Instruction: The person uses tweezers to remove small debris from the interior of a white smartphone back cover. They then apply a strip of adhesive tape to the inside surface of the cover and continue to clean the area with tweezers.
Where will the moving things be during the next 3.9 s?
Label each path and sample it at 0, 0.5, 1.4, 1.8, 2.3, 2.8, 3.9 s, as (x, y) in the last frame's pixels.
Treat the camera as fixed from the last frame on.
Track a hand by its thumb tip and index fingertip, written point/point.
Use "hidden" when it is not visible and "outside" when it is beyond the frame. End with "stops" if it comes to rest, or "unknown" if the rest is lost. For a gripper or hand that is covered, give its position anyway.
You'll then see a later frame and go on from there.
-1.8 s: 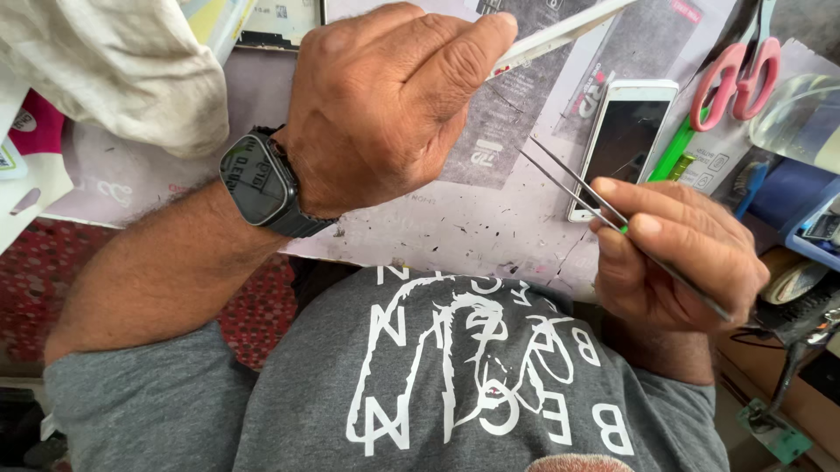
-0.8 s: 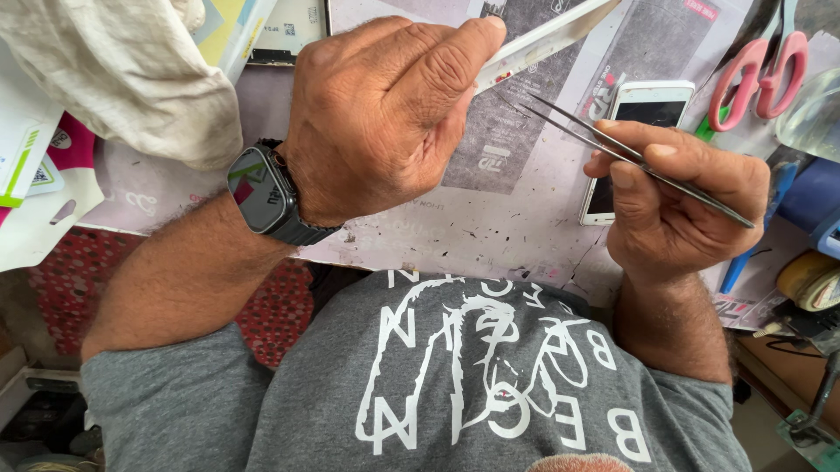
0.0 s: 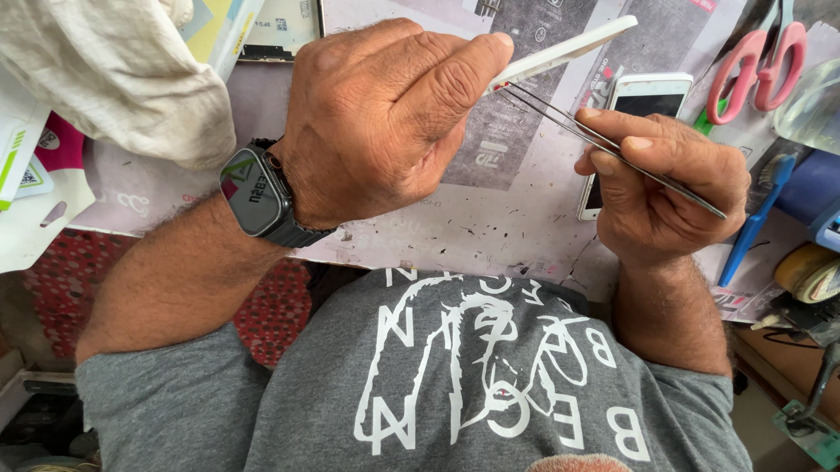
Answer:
white smartphone back cover: (525, 66) (527, 69) (529, 69) (515, 49) (512, 38) (515, 40) (458, 58)
metal tweezers: (614, 149) (612, 147) (616, 144) (600, 161) (588, 152) (603, 153) (621, 120)
tiny pale debris piece: hidden hidden hidden (495, 93) (496, 94) (505, 95) (535, 132)
left hand: (441, 84)/(494, 44) (443, 87)/(494, 47) (451, 87)/(493, 49) (438, 63)/(479, 25) (429, 56)/(480, 14) (423, 66)/(480, 14) (524, 137)/(534, 123)
right hand: (605, 157)/(635, 140) (602, 151)/(627, 136) (612, 154)/(653, 135) (587, 165)/(622, 156) (572, 150)/(605, 145) (588, 157)/(627, 145) (663, 121)/(646, 125)

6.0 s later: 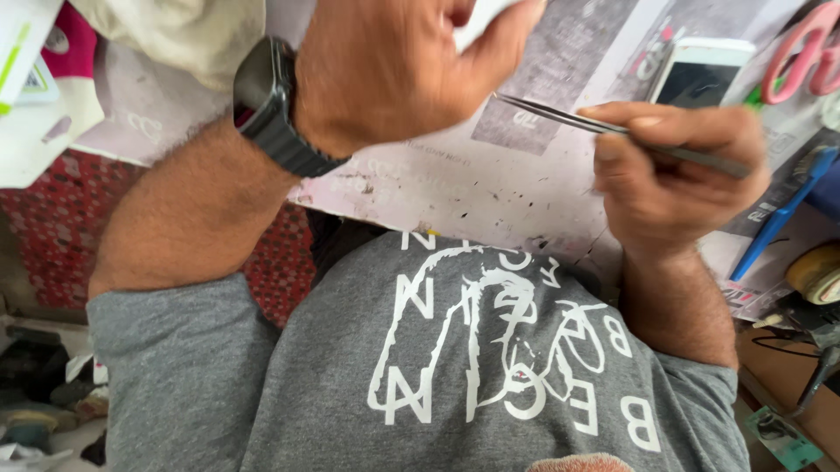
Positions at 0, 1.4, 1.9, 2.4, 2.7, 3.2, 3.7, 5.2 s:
metal tweezers: (622, 134) (723, 169) (752, 177) (742, 167) (731, 151) (777, 162) (793, 171) (743, 145)
white smartphone with black screen: (690, 87) (690, 87) (736, 115) (739, 90) stops
left hand: (526, 3)/(460, 35) (550, 16)/(585, 22) (538, 22)/(583, 21) outside outside outside outside outside
right hand: (621, 138)/(651, 126) (720, 162)/(760, 163) (735, 166)/(790, 173) (719, 165)/(766, 169) (712, 147)/(750, 150) (755, 168)/(803, 157) (770, 189)/outside (682, 117)/(716, 110)

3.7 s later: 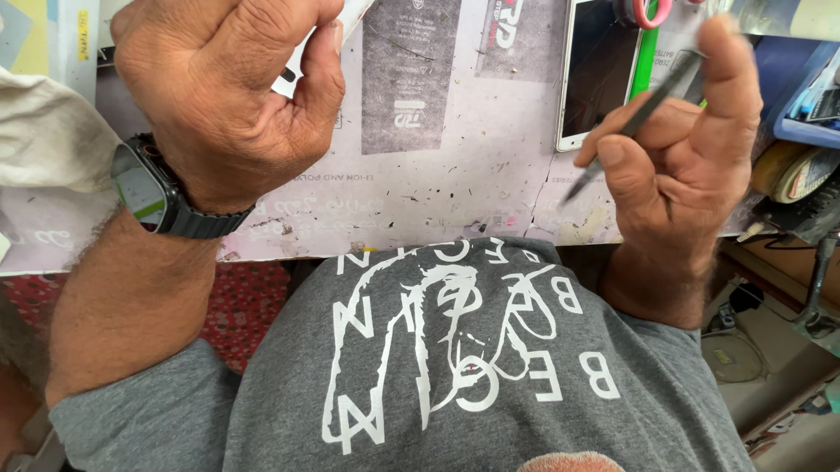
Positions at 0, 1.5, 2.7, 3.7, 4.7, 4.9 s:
metal tweezers: (630, 127) (599, 108) (557, 102) (565, 69) (480, 74) (477, 76)
tiny pale debris piece: (513, 68) (513, 68) hidden hidden (415, 93) (408, 94)
left hand: (307, 26)/outside (311, 43)/(338, 17) (300, 42)/(334, 15) (306, 45)/(328, 17) (375, 118)/(358, 115) (368, 121)/(350, 112)
right hand: (614, 150)/(688, 62) (541, 97)/(565, 83) (513, 93)/(529, 80) (529, 67)/(547, 60) (488, 73)/(474, 77) (480, 80)/(467, 81)

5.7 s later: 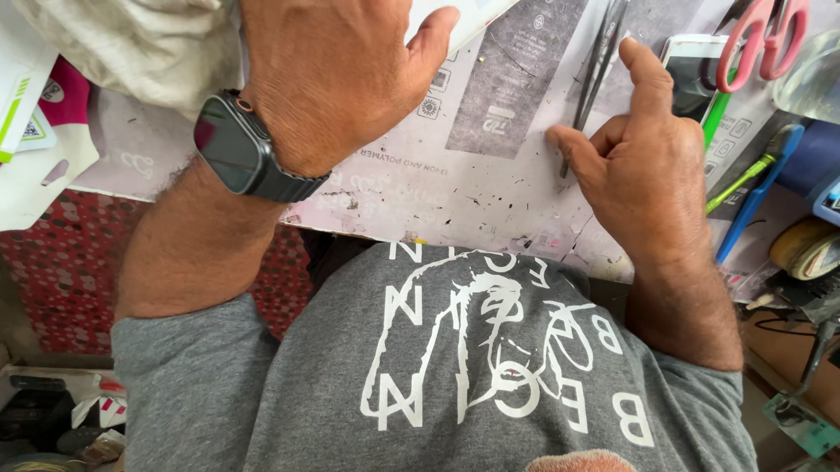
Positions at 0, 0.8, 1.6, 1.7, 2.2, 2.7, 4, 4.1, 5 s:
white smartphone back cover: hidden (461, 23) outside outside outside outside outside outside outside
metal tweezers: (593, 79) (593, 79) (593, 79) (593, 79) (593, 79) (593, 79) (586, 98) (668, 146) (554, 99)
right hand: (570, 125)/(629, 60) (493, 76)/(496, 68) (522, 29)/(529, 23) (517, 29)/(525, 23) (487, 15)/(488, 6) (501, 14)/(498, 9) (600, 64)/(594, 67) (606, 125)/(653, 103) (529, 88)/(557, 85)

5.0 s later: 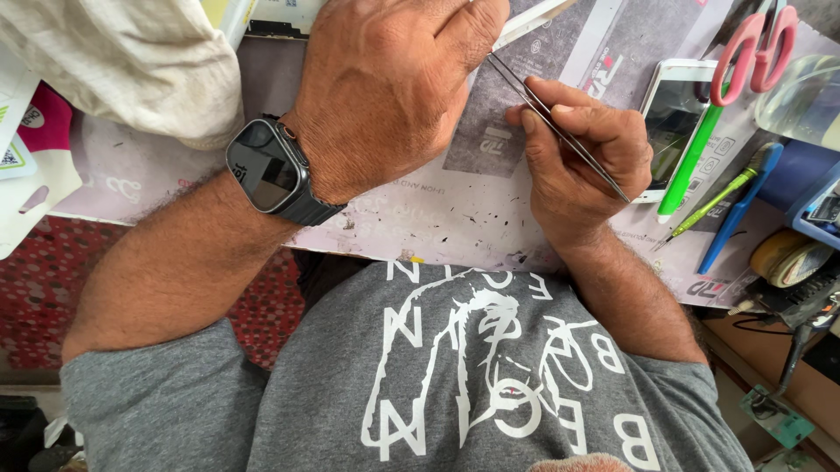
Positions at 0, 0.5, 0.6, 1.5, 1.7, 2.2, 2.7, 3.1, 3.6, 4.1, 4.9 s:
white smartphone back cover: (514, 26) (514, 26) (513, 26) (516, 26) (516, 27) (517, 26) (516, 25) (482, 23) (514, 20) (508, 26) (508, 28)
metal tweezers: (559, 127) (560, 127) (560, 127) (564, 127) (563, 126) (564, 127) (564, 127) (564, 129) (567, 126) (570, 129) (586, 129)
left hand: (458, 38)/(490, 2) (456, 44)/outside (457, 42)/(491, 2) (456, 44)/(493, 0) (455, 45)/outside (457, 46)/outside (454, 47)/outside (467, 43)/outside (449, 74)/(456, 62) (448, 81)/(454, 69) (449, 84)/(464, 65)
right hand: (535, 116)/(564, 115) (535, 110)/(563, 112) (537, 112)/(564, 114) (540, 117)/(572, 114) (540, 113)/(572, 114) (542, 113)/(573, 114) (541, 115)/(574, 114) (542, 116)/(573, 114) (540, 114)/(573, 112) (541, 118)/(575, 116) (563, 115)/(602, 113)

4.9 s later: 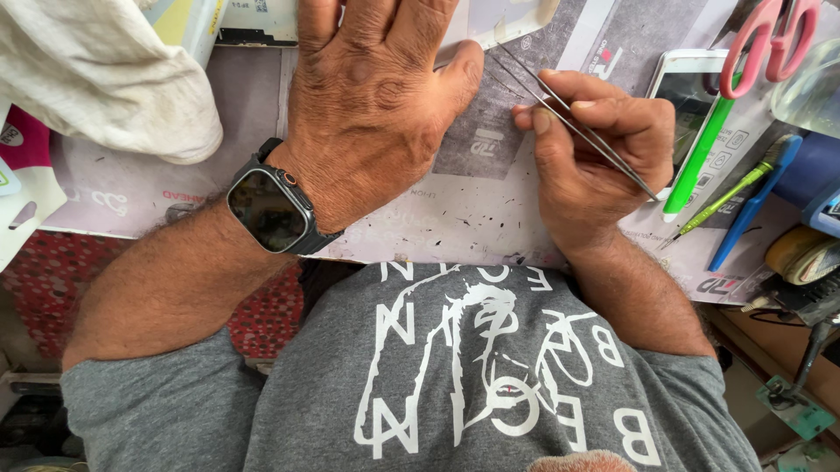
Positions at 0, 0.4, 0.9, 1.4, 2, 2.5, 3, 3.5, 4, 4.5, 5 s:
white smartphone back cover: (488, 21) (492, 20) (500, 19) (501, 18) (498, 18) (492, 19) (488, 35) (485, 47) (486, 46) (490, 45) (476, 31)
metal tweezers: (574, 125) (576, 122) (572, 125) (572, 126) (569, 128) (536, 158) (556, 176) (549, 173) (549, 169) (553, 165) (568, 159)
left hand: (430, 83)/(445, 62) (424, 83)/(429, 71) (428, 72)/(440, 57) (435, 72)/(448, 48) (431, 75)/(445, 48) (428, 76)/(443, 57) (435, 65)/(438, 47) (434, 68)/(442, 43) (435, 68)/(445, 39) (442, 65)/(450, 35) (422, 56)/(437, 23)
right hand: (551, 110)/(591, 108) (550, 109)/(594, 107) (543, 114)/(582, 109) (541, 111)/(581, 109) (541, 113)/(581, 111) (504, 129)/(541, 148) (528, 163)/(573, 156) (517, 163)/(553, 154) (517, 160)/(551, 150) (522, 156)/(555, 151) (537, 149)/(577, 143)

